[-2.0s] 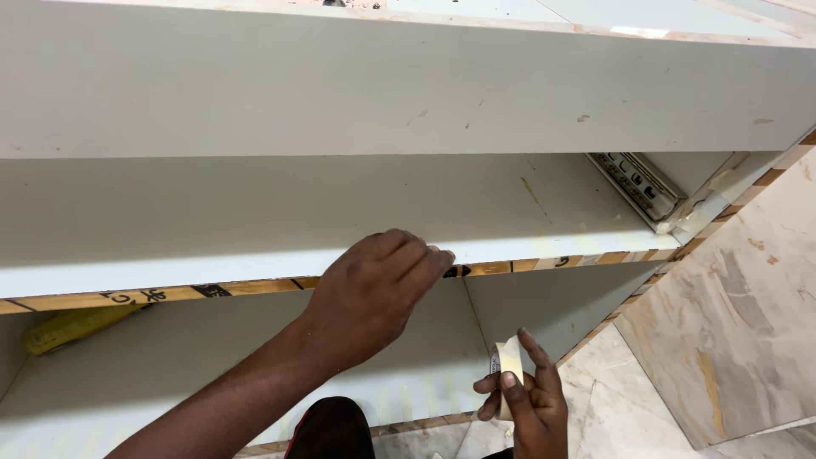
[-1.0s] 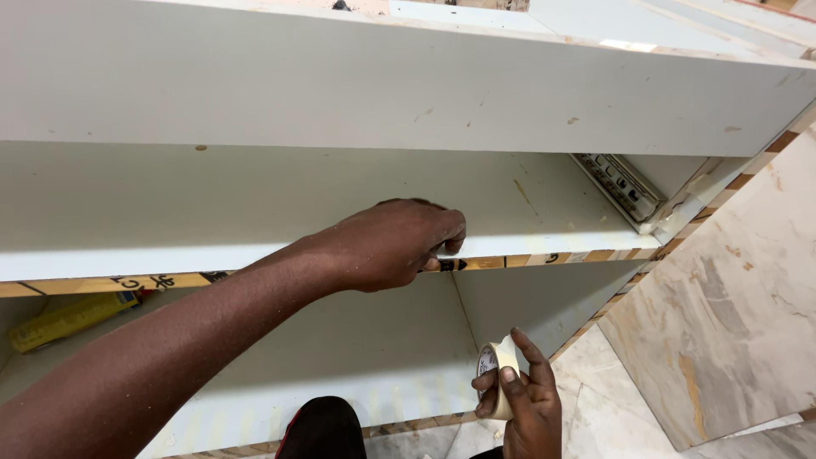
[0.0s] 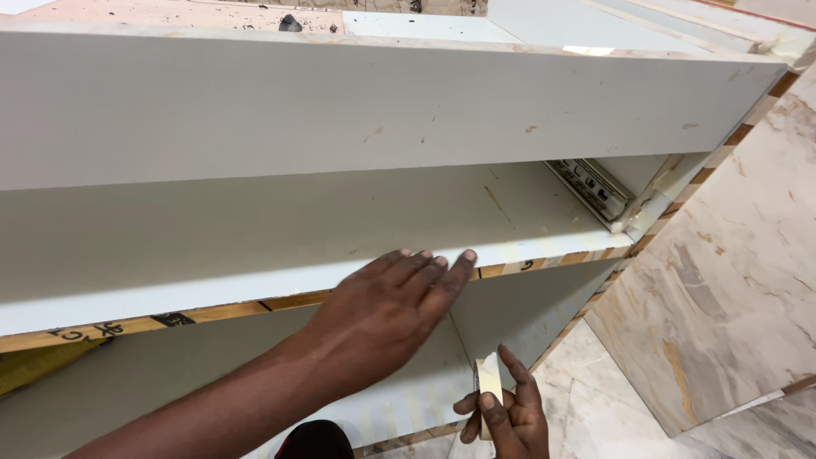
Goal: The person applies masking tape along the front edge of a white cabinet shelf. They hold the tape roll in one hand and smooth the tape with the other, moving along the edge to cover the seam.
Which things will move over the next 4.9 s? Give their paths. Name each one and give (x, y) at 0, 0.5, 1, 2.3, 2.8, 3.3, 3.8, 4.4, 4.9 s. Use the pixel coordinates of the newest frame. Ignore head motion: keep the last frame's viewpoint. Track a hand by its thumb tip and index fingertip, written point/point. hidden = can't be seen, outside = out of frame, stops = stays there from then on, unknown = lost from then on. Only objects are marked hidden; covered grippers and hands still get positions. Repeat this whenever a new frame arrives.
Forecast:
cream masking tape roll: (488, 393) (478, 391) (475, 385) (447, 383) (437, 389) (449, 390) (471, 400) (473, 399) (454, 390)
left hand: (420, 307)/(458, 255) (245, 337)/(277, 303) (146, 358)/(130, 326) (323, 326)/(304, 307) (394, 315)/(371, 312) (467, 288)/(434, 260) (286, 287)/(279, 284) (466, 269)/(444, 257) (394, 366)/(371, 353)
right hand: (487, 391)/(501, 354) (478, 388)/(497, 353) (473, 383)/(491, 353) (444, 379)/(458, 344) (435, 385)/(447, 350) (448, 383)/(461, 350) (469, 393)/(483, 359) (468, 393)/(486, 359) (449, 401)/(475, 352)

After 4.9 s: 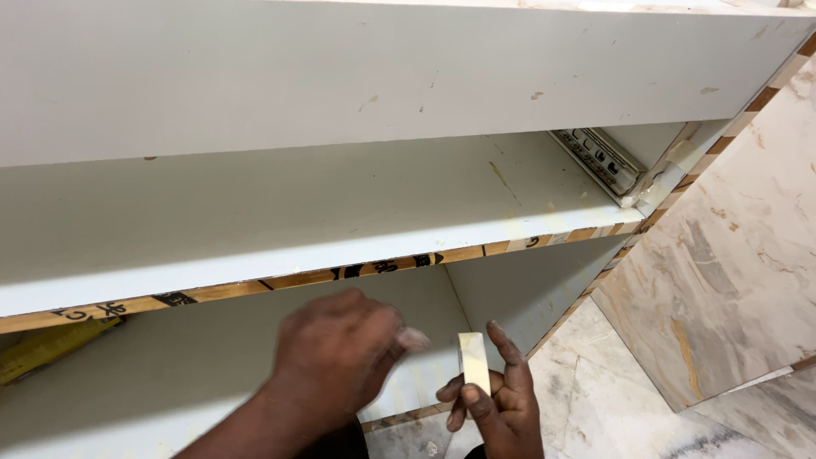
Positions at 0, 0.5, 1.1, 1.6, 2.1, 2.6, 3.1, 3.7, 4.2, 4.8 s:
cream masking tape roll: (473, 367) (466, 363) (451, 298) (448, 296) hidden hidden hidden (477, 232) (401, 250) (336, 252)
left hand: (419, 343)/(393, 329) (469, 348)/(461, 327) (456, 249)/(454, 224) (446, 248)/(457, 216) (441, 205)/(435, 173) (452, 250)/(446, 225) (473, 223)/(458, 218) (214, 275)/(184, 259) (195, 283)/(172, 267) (205, 302)/(187, 294)
right hand: (469, 379)/(494, 330) (462, 374)/(498, 316) (462, 276)/(441, 281) (457, 268)/(446, 273) (444, 242)/(442, 238) (440, 248)/(442, 226) (441, 277)/(445, 267) (427, 268)/(434, 238) (331, 276)/(375, 231) (282, 286)/(327, 234)

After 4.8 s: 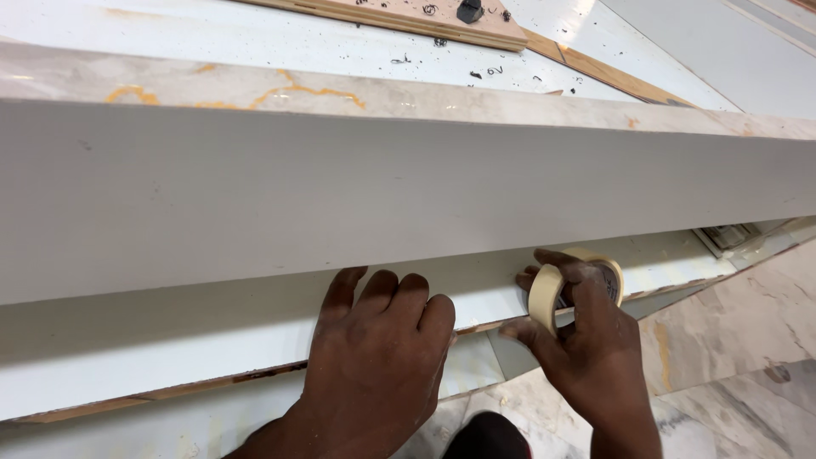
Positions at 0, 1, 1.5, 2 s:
cream masking tape roll: (573, 288) (577, 288) (574, 278) (565, 269)
left hand: (438, 341)/(423, 334) (419, 362)/(377, 322) (397, 381)/(351, 344) (309, 439)/(258, 427)
right hand: (503, 320)/(548, 268) (489, 325)/(528, 267) stops

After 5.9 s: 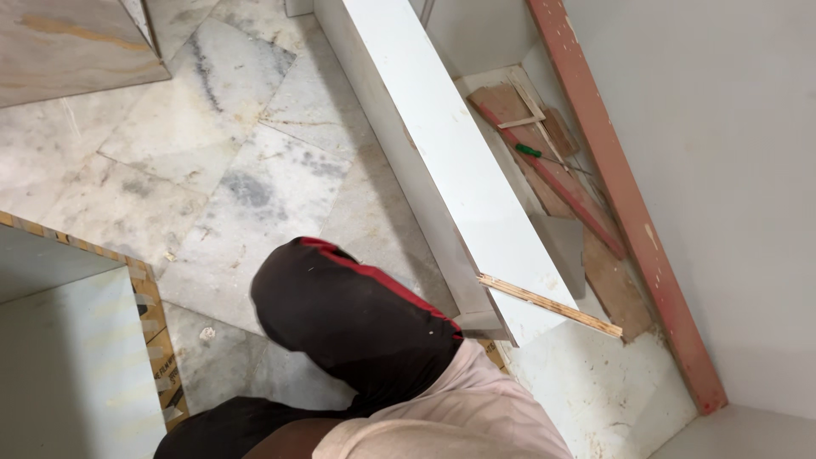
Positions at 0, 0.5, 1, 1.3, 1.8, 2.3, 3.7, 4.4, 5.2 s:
cream masking tape roll: hidden hidden hidden (24, 327) outside outside outside hidden hidden

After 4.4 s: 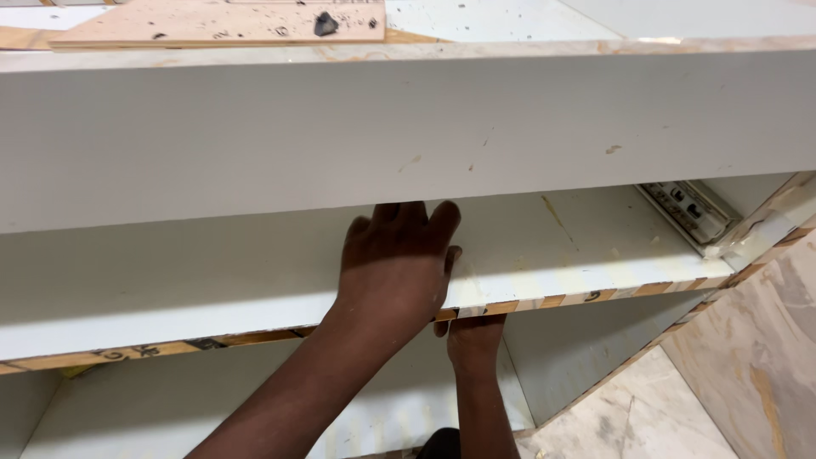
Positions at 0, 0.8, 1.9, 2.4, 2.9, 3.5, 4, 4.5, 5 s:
cream masking tape roll: hidden hidden (424, 392) (406, 374) (407, 367) hidden hidden hidden hidden
left hand: (455, 263)/(450, 227) (437, 299)/(441, 269) (412, 400)/(407, 380) (401, 321)/(384, 319) (391, 322)/(389, 307) (407, 291)/(383, 271) (404, 333)/(394, 292) (390, 303)/(385, 292) (405, 331)/(418, 305)
right hand: (464, 285)/(459, 284) (418, 293)/(429, 265) (425, 413)/(446, 351) (413, 360)/(403, 342) (415, 349)/(400, 352) (410, 294)/(413, 292) (419, 304)/(421, 290) (425, 286)/(408, 274) (396, 345)/(400, 316)

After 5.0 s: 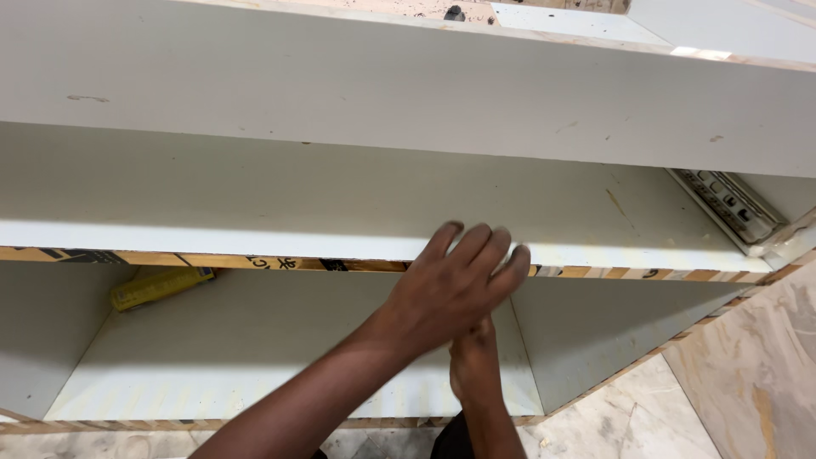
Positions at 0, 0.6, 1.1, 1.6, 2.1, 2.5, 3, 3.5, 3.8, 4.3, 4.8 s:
cream masking tape roll: hidden (465, 342) (459, 311) (454, 306) hidden hidden hidden hidden hidden (439, 331) (455, 331)
left hand: (488, 279)/(510, 255) (467, 339)/(458, 331) (471, 258)/(460, 252) (469, 255)/(457, 251) (464, 244)/(457, 236) (465, 260)/(454, 246) (455, 267)/(438, 252) (445, 276)/(445, 255) (455, 256)/(446, 259) (450, 339)/(426, 298) (448, 303)/(443, 297)
right hand: (457, 303)/(457, 282) (455, 364)/(482, 312) (467, 296)/(466, 281) (462, 293)/(460, 283) (455, 284)/(451, 288) (452, 271)/(466, 259) (440, 283)/(437, 277) (457, 272)/(437, 269) (438, 268)/(423, 265) (437, 365)/(450, 311) (461, 331)/(466, 291)

